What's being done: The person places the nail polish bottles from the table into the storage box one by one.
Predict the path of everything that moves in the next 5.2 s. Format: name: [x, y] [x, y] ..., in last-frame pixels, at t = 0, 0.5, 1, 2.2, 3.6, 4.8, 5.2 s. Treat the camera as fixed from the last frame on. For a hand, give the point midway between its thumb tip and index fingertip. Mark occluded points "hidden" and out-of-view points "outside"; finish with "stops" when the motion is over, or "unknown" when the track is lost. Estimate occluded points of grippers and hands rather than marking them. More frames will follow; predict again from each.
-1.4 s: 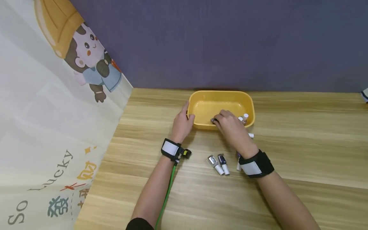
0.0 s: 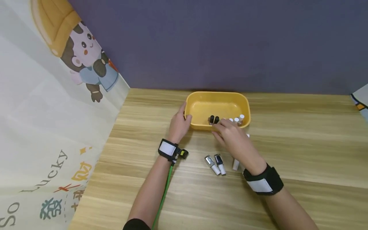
silver nail polish bottle with white cap: [212, 165] [212, 165] [212, 165] [210, 156] [213, 148] [209, 137] [213, 128]
right hand: [214, 131] [214, 140] [211, 155] [212, 160] [217, 148] [213, 137] [218, 128]

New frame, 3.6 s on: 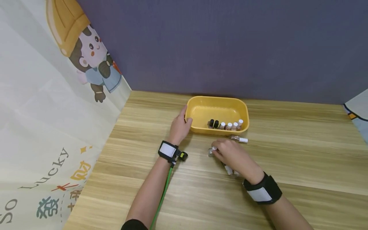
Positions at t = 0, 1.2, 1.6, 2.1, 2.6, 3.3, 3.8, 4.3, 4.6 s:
silver nail polish bottle with white cap: [212, 151] [209, 140] [213, 132] [212, 125] [208, 122] [208, 124] stops
right hand: [215, 152] [212, 140] [217, 132] [217, 126] [213, 123] [212, 125] stops

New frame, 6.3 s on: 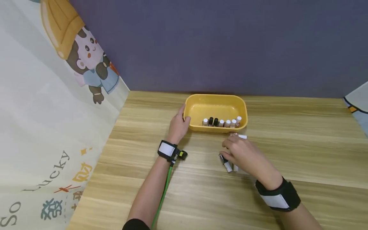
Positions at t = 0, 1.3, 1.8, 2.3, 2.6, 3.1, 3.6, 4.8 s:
black nail polish bottle with white cap: [226, 164] [223, 159] [223, 154] [228, 150] [226, 144] [229, 141] [229, 138] [231, 130]
right hand: [225, 152] [230, 164] [230, 156] [233, 151] [232, 146] [234, 142] [234, 140] [237, 131]

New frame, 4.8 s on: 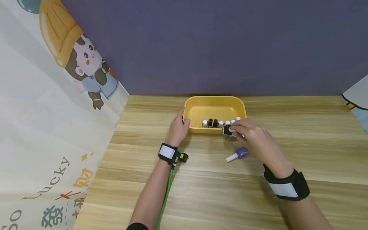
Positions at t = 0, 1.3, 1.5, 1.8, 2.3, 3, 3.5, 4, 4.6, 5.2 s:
black nail polish bottle with white cap: [229, 130] [235, 120] [235, 120] [235, 119] [236, 118] [235, 115] stops
right hand: [235, 132] [242, 123] [243, 122] [243, 122] [243, 121] [243, 118] [243, 117] stops

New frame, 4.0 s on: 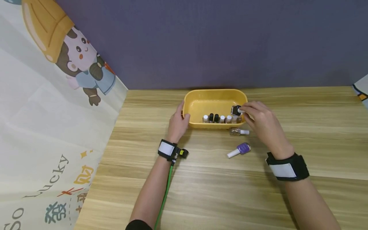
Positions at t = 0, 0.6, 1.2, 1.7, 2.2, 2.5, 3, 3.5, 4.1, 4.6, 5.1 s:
black nail polish bottle with white cap: [237, 111] [237, 110] [236, 110] [234, 110] [234, 111] [234, 111] [233, 111] [230, 110] stops

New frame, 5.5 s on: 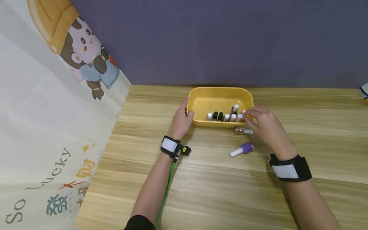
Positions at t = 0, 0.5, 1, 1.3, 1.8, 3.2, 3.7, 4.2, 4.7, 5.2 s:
right hand: [247, 117] [248, 120] [250, 123] [251, 124] [250, 127] [250, 131] [250, 132] [249, 133] stops

